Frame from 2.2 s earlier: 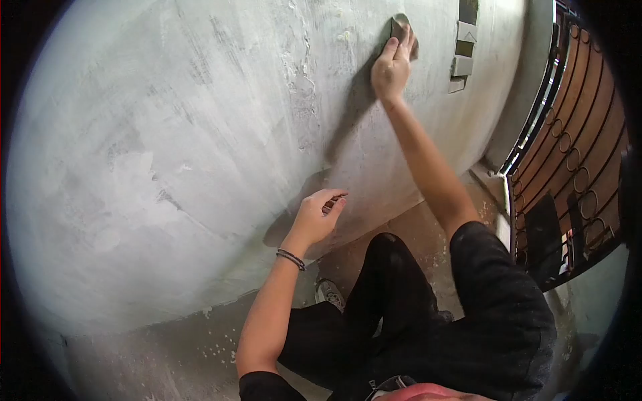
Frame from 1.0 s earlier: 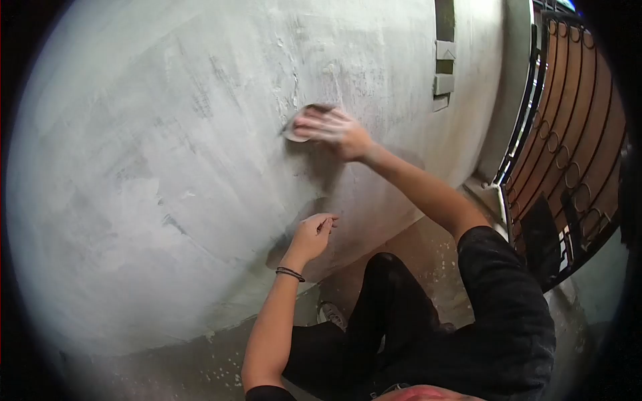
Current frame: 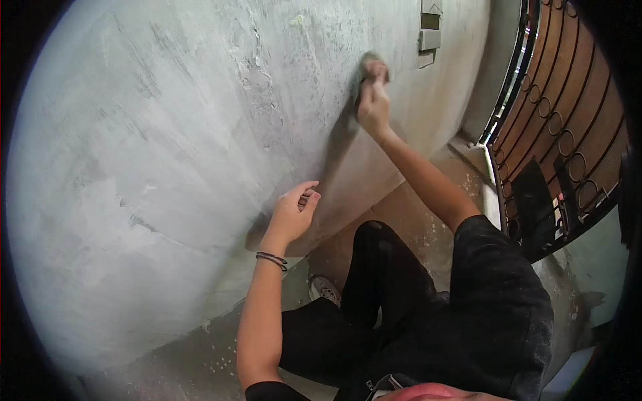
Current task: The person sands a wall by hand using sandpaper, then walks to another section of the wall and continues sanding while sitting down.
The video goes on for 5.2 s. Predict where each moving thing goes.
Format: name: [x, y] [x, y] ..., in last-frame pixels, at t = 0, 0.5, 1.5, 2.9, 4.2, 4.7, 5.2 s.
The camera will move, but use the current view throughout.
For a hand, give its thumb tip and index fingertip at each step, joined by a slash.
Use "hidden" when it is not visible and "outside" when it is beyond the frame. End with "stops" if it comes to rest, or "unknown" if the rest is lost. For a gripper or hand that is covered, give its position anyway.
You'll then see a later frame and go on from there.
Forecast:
brown sandpaper sheet: [374, 70] [397, 84] [362, 2] [391, 93] [339, 204] [346, 204] [344, 204]
left hand: [316, 192]/[316, 183] [308, 196]/[308, 186] [306, 195]/[309, 188] [314, 204]/[316, 198] [328, 221]/[323, 199] [326, 223]/[329, 198] [316, 199]/[308, 174]
right hand: [374, 78]/[379, 62] [386, 92]/[389, 81] [331, 22]/[324, 20] [367, 102]/[368, 95] [350, 203]/[354, 184] [357, 206]/[365, 192] [352, 201]/[344, 187]

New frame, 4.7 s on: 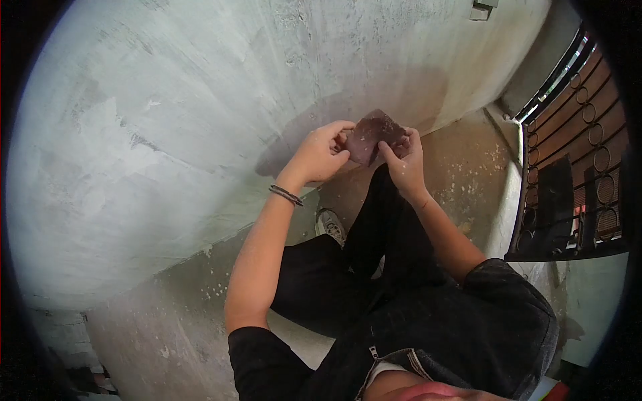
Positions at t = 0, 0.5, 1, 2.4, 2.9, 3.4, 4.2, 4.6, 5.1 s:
brown sandpaper sheet: [373, 138] [372, 137] [363, 131] outside hidden hidden hidden hidden hidden
left hand: [347, 155]/[356, 128] [341, 126]/[336, 97] [344, 126]/[342, 108] [334, 123]/[318, 94] [337, 123]/[325, 95] [330, 128]/[320, 103] [333, 133]/[327, 104] stops
right hand: [384, 143]/[396, 130] [380, 136]/[374, 119] [373, 120]/[353, 122] unknown

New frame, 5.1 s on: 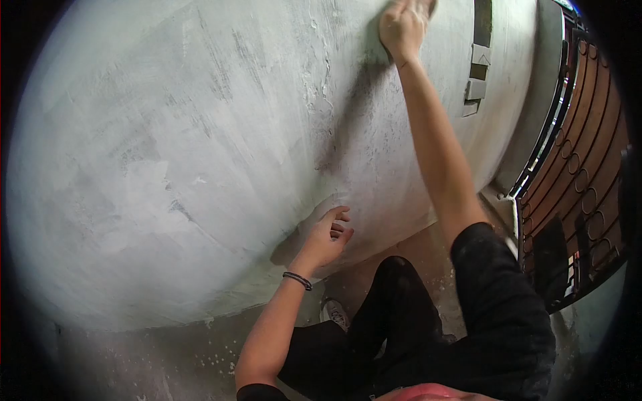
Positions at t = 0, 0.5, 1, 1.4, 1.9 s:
brown sandpaper sheet: [421, 9] [418, 26] [361, 46] [396, 93] [455, 121]
right hand: outside [398, 31]/[412, 8] [364, 65]/[355, 39] [391, 112]/[388, 88] [439, 116]/[451, 106]

